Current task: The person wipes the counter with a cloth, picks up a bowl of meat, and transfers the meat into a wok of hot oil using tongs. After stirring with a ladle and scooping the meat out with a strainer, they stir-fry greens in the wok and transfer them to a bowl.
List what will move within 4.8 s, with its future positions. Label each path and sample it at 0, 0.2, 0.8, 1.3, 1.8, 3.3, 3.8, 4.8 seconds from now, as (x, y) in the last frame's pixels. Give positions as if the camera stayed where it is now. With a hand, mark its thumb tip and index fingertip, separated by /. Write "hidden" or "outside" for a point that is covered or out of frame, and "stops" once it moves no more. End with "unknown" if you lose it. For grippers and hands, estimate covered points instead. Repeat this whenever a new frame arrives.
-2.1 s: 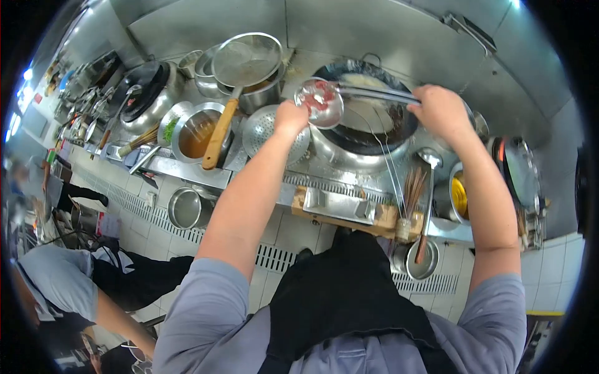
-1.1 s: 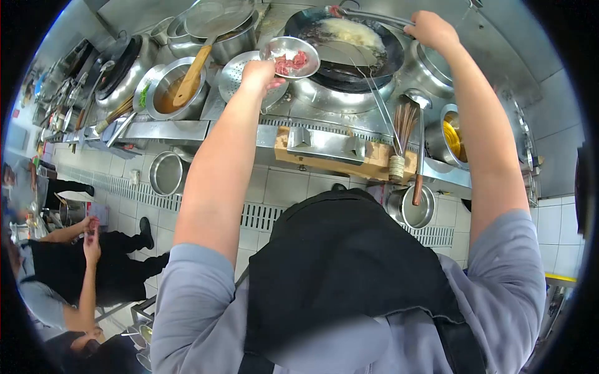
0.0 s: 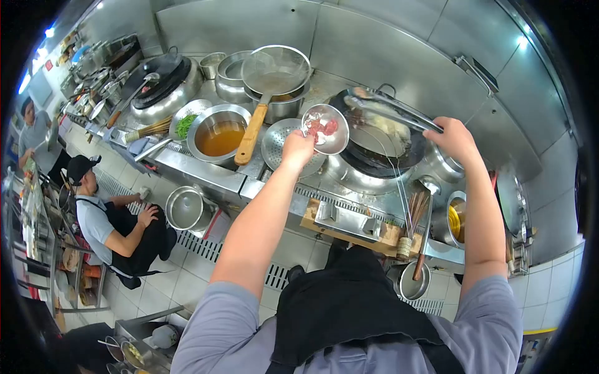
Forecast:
small steel bowl: (325, 129) (341, 128) (325, 136) (339, 118) (346, 115) (291, 165) (288, 171) (267, 193)
metal tongs: (395, 111) (383, 139) (390, 112) (412, 116) (407, 123) (371, 110) (392, 115) (404, 199)
meat pieces: (323, 127) (345, 126) (330, 138) (344, 120) (385, 107) (354, 119) hidden hidden
left hand: (311, 135)/(310, 139) (326, 135)/(323, 137) (312, 142)/(312, 145) (332, 122)/(330, 126) (345, 113)/(338, 116) (275, 181)/(277, 179) (271, 187)/(274, 189) (257, 205)/(259, 206)
right hand: (428, 132)/(438, 126) (413, 156)/(422, 146) (405, 129)/(410, 130) (435, 139)/(442, 137) (429, 145)/(434, 143) (395, 106)/(395, 107) (410, 129)/(419, 133) (425, 233)/(411, 233)

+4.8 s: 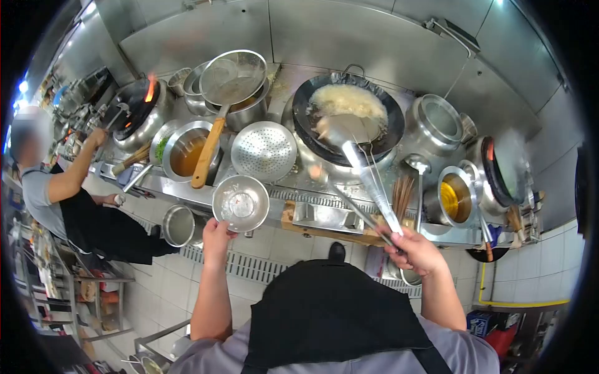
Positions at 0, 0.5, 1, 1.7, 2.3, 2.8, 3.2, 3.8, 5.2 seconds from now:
small steel bowl: (241, 203) (246, 223) (233, 257) (288, 351) outside outside stops
metal tongs: (367, 196) (333, 210) (319, 205) hidden hidden hidden hidden hidden hidden
left hand: (225, 220)/(228, 220) (232, 242)/(236, 241) (224, 287)/(225, 282) outside outside unknown
right hand: (395, 233)/(380, 232) (329, 230)/(331, 228) (328, 232)/(330, 219) (334, 304)/(327, 304) (342, 334)/(340, 332) (349, 341)/(347, 336) (353, 353)/(350, 349) (387, 340)/(384, 337) unknown

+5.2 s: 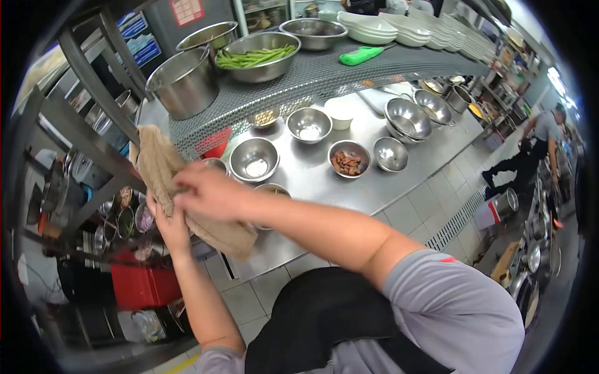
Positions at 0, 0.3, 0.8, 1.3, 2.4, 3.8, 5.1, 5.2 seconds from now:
beige cloth: (187, 194) (155, 163) (174, 191) hidden hidden hidden hidden hidden
long steel ladle with wooden grip: hidden hidden hidden hidden (506, 305) (524, 307) (540, 292) (543, 293)
left hand: (170, 197)/(155, 186) (170, 218)/(179, 196) (210, 252)/(215, 233) unknown
right hand: (180, 203)/(177, 179) (166, 219)/(154, 183) (210, 238)/(214, 222) unknown

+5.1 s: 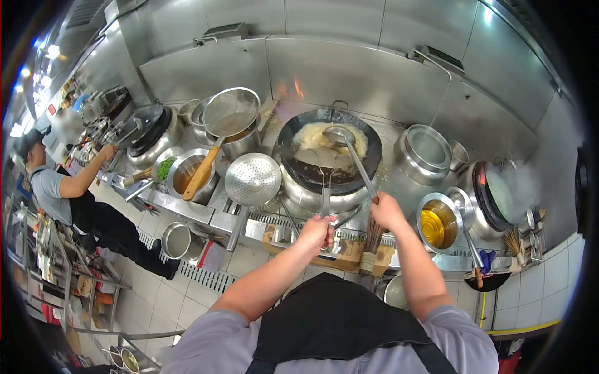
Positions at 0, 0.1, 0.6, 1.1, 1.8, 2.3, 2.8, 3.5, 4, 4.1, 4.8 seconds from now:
long steel ladle with wooden grip: (357, 164) (361, 155) (351, 146) (371, 166) (337, 152) (405, 189) (407, 231) (412, 240) (417, 221) (415, 196) (352, 150)
left hand: (328, 218)/(333, 219) (329, 218)/(335, 220) (339, 221)/(343, 224) (337, 222)/(341, 224) (340, 220)/(344, 223) (336, 228)/(338, 234) (323, 280)/(322, 284) (312, 261)/(316, 260) (331, 255)/(330, 263) (335, 240)/(327, 243) (335, 225)/(321, 208)
right hand: (375, 204)/(378, 203) (375, 201)/(378, 200) (361, 179)/(364, 182) (392, 206)/(392, 207) (355, 182)/(356, 183) (409, 227)/(410, 224) (407, 275)/(413, 267) (420, 286)/(422, 278) (423, 273)/(424, 267) (427, 253)/(431, 241) (391, 175)/(384, 160)

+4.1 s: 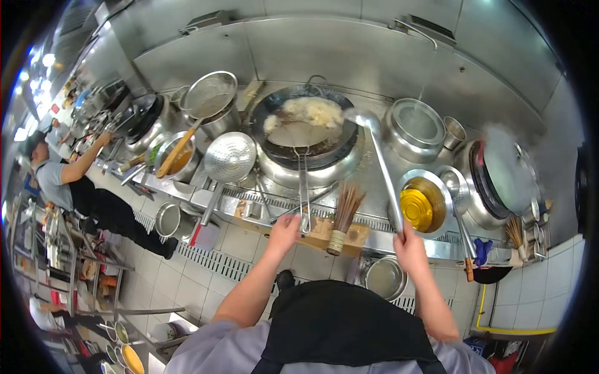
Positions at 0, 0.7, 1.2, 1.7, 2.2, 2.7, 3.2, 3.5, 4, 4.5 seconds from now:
long steel ladle with wooden grip: (384, 170) (313, 121) (349, 109) (327, 153) (327, 147) (326, 154) (320, 165) (319, 160) (325, 145) (321, 161)
mesh skimmer with wire handle: (301, 152) (297, 147) (275, 139) (270, 139) stops
left hand: (298, 216)/(294, 219) (295, 199)/(282, 183) (241, 176)/(245, 157) (228, 177)/(234, 158) (222, 174)/(230, 156) stops
right hand: (397, 236)/(403, 222) (355, 146)/(348, 131) (374, 156)/(374, 154) (351, 197)/(351, 200) (340, 199)/(342, 200) (332, 195)/(334, 197) (331, 211)/(331, 213) (326, 203)/(328, 206) (341, 198)/(341, 200) (333, 203)/(335, 205)

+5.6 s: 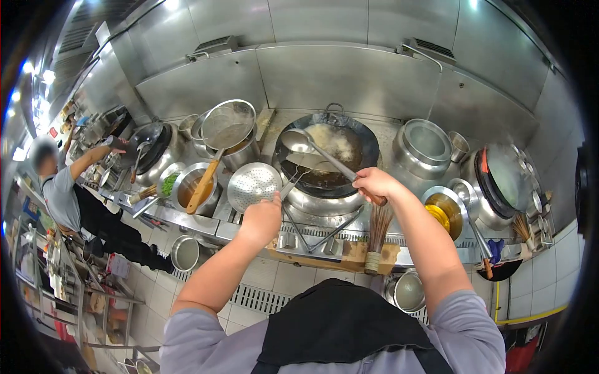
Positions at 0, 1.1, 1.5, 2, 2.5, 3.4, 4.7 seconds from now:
meat pieces: hidden hidden hidden (308, 149) (310, 125) (331, 136) (328, 119)
long steel ladle with wooden grip: (329, 160) (369, 155) (338, 157) (320, 152) (343, 133) (373, 134) (355, 168)
mesh skimmer with wire handle: (301, 171) (279, 135) (293, 153) (291, 151) (289, 140) (316, 150) (318, 144)
left hand: (270, 212)/(273, 193) (270, 180)/(268, 169) (295, 190)/(299, 186) (290, 183)/(290, 179) (276, 180)/(280, 173) (294, 192)/(303, 186) (306, 186)/(307, 176)
right hand: (355, 186)/(357, 188) (365, 186)/(366, 187) (334, 174)/(334, 177) (322, 180)/(323, 182) (361, 180)/(358, 177) (392, 186)/(386, 176) (362, 192)/(358, 190)

